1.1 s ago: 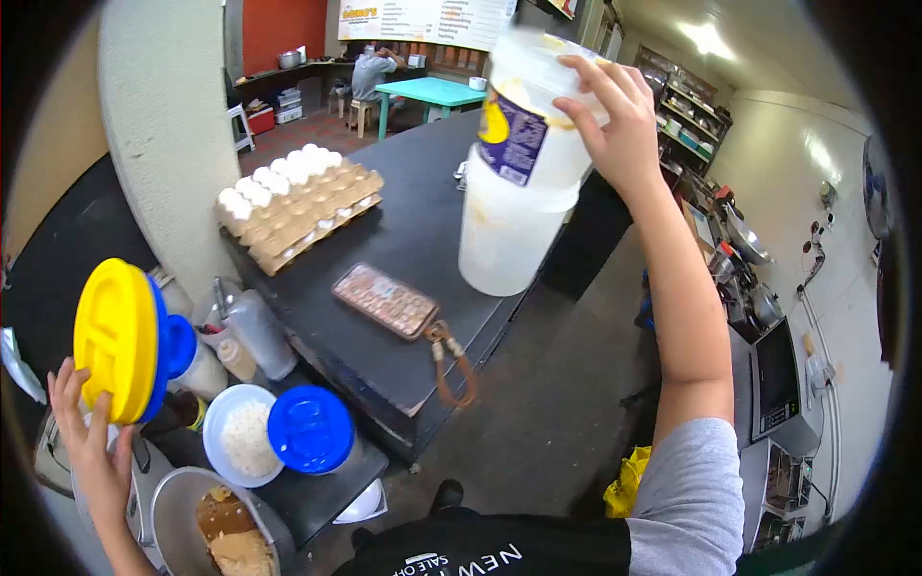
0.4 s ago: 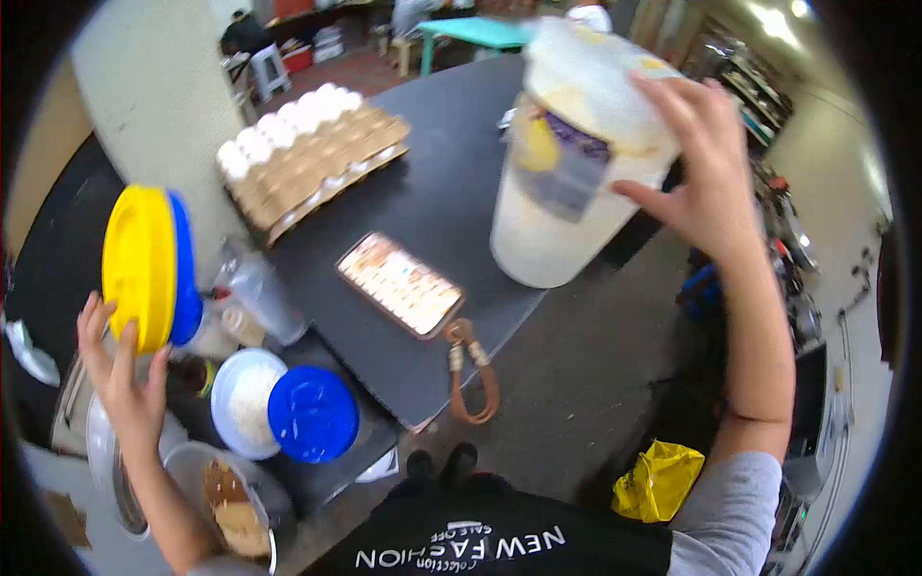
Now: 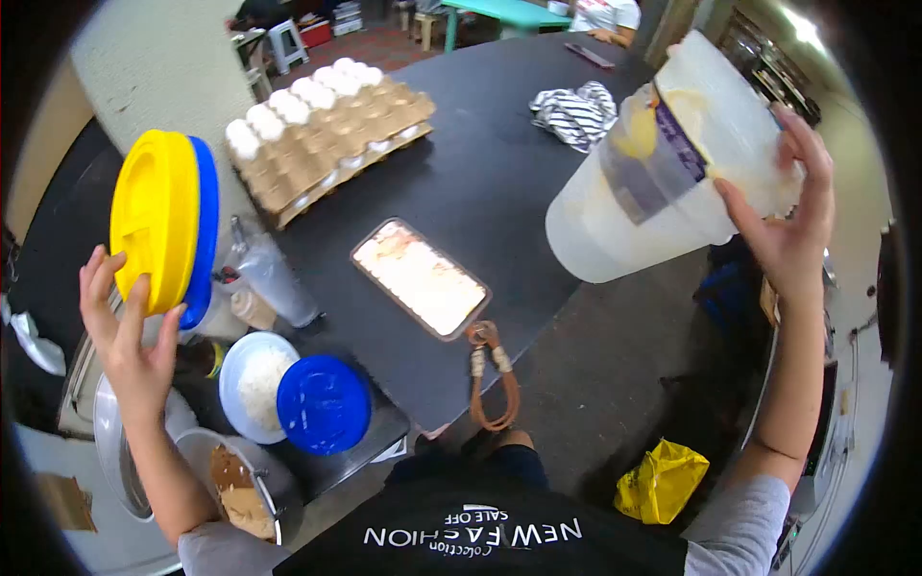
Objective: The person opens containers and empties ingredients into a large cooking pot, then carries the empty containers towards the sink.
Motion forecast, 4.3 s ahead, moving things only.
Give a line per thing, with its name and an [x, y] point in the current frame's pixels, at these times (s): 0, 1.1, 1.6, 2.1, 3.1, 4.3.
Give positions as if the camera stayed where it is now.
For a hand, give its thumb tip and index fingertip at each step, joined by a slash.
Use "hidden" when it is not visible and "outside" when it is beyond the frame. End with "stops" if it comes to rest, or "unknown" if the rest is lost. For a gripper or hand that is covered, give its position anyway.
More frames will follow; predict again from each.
stack of translucent plastic tubs: [674, 166] [742, 125] [807, 213] [832, 245] [791, 163] [787, 161]
stacked yellow and blue lids: [163, 228] [505, 16] [694, 63] [778, 144] [757, 132] [716, 121]
left hand: [158, 310]/[140, 279] [474, 65]/[504, 33] [676, 78]/[700, 73] [768, 145]/[779, 144] [753, 135]/[755, 132] [718, 125]/[715, 121]
right hand: [732, 182]/[777, 111] [757, 180]/[761, 165] [815, 251]/[822, 242] [837, 266]/[839, 255] [798, 170]/[798, 157] [791, 165]/[792, 157]

